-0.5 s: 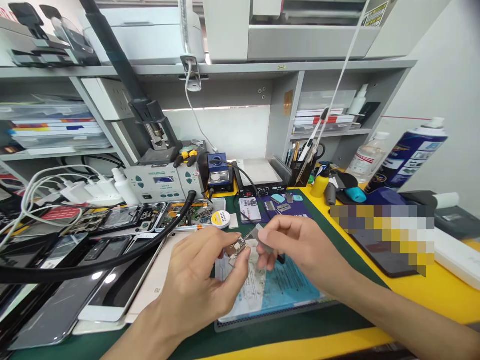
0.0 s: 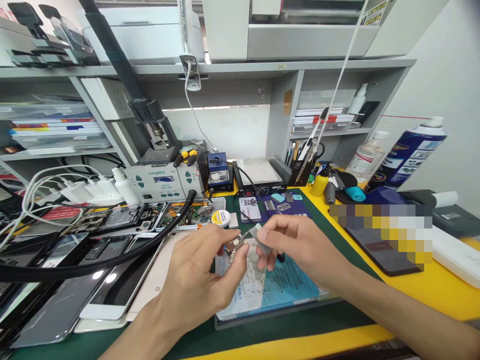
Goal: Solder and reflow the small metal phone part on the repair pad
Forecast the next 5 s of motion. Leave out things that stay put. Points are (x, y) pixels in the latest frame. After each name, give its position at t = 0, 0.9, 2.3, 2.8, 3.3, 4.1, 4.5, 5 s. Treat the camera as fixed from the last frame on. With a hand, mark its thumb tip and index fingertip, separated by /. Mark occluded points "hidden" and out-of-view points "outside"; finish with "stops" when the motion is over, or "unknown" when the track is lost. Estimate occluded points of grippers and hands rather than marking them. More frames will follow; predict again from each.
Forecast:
small metal phone part (charging port board): (235, 245) (235, 243) (236, 243) (236, 241) (236, 241) (232, 233) (230, 227) (239, 238)
steel razor blade: (259, 235) (263, 240) (262, 242) (263, 242) (264, 238) (259, 242) (257, 244) (251, 243)
left hand: (242, 247)/(241, 241) (242, 250)/(243, 241) (242, 247)/(245, 241) (242, 244)/(243, 238) (243, 250)/(245, 239) (239, 237)/(247, 232) (236, 229)/(243, 232) (236, 228)/(251, 234)
right hand: (252, 234)/(263, 249) (258, 233)/(268, 251) (253, 235)/(266, 251) (252, 231)/(269, 251) (256, 231)/(267, 250) (255, 246)/(262, 258) (254, 252)/(265, 258) (264, 250)/(250, 252)

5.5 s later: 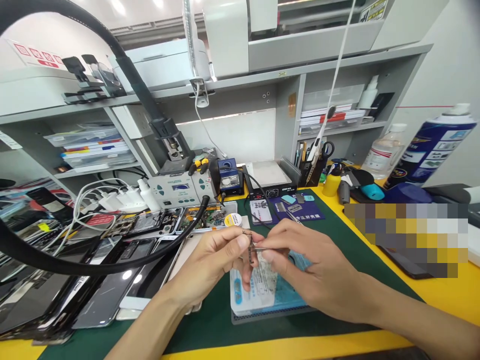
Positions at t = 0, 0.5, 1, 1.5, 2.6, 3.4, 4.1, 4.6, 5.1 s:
left hand: (251, 236)/(264, 243) (249, 237)/(264, 248) (251, 239)/(259, 261) (250, 237)/(267, 243) (250, 238)/(245, 270) (250, 238)/(243, 273) (249, 236)/(243, 271) (249, 236)/(243, 270) (247, 238)/(246, 266)
right hand: (269, 256)/(256, 257) (268, 254)/(255, 256) (270, 256)/(253, 248) (267, 257)/(257, 250) (266, 257)/(256, 257) (265, 257)/(257, 253) (266, 260)/(257, 259) (265, 261)/(256, 262) (264, 262)/(257, 264)

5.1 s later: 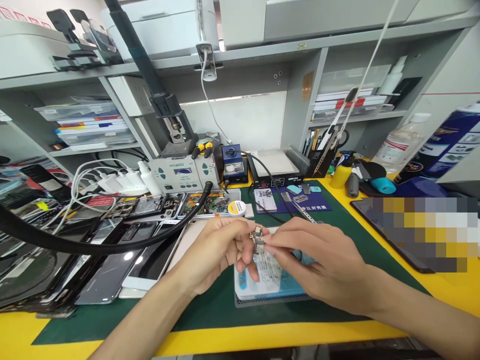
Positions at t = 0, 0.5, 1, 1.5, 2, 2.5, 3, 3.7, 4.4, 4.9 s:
small metal phone part (charging port board): (257, 237) (256, 235) (255, 236) (253, 226) (258, 225) (257, 226) (256, 226) (256, 224) (256, 221) (255, 220)
steel razor blade: (263, 243) (265, 241) (264, 240) (278, 226) (274, 227) stops
left hand: (256, 225)/(255, 253) (256, 221)/(264, 238) (256, 221)/(262, 234) (251, 219)/(254, 220) (256, 228)/(258, 220) (258, 231)/(260, 222) (256, 231)/(258, 220) (255, 228)/(258, 219) (254, 226)/(259, 215) (252, 226)/(259, 214)
right hand: (274, 250)/(268, 252) (274, 245)/(274, 246) (274, 247)/(276, 249) (286, 233)/(291, 236) (290, 235)/(282, 238) (289, 234)/(280, 236) (287, 237)/(278, 237) (283, 238)/(277, 235) stops

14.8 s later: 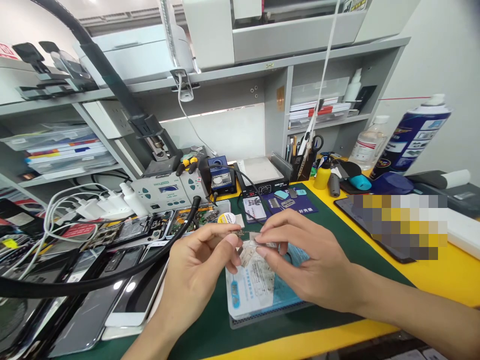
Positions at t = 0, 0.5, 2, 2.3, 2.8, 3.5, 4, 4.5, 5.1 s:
right hand: (267, 247)/(256, 247) (267, 249)/(257, 247) (268, 247)/(259, 247) (269, 247)/(258, 245) (268, 247)/(259, 246) (268, 248)/(259, 248) (268, 248)/(259, 249) (268, 247)/(261, 248) (268, 238)/(264, 239)

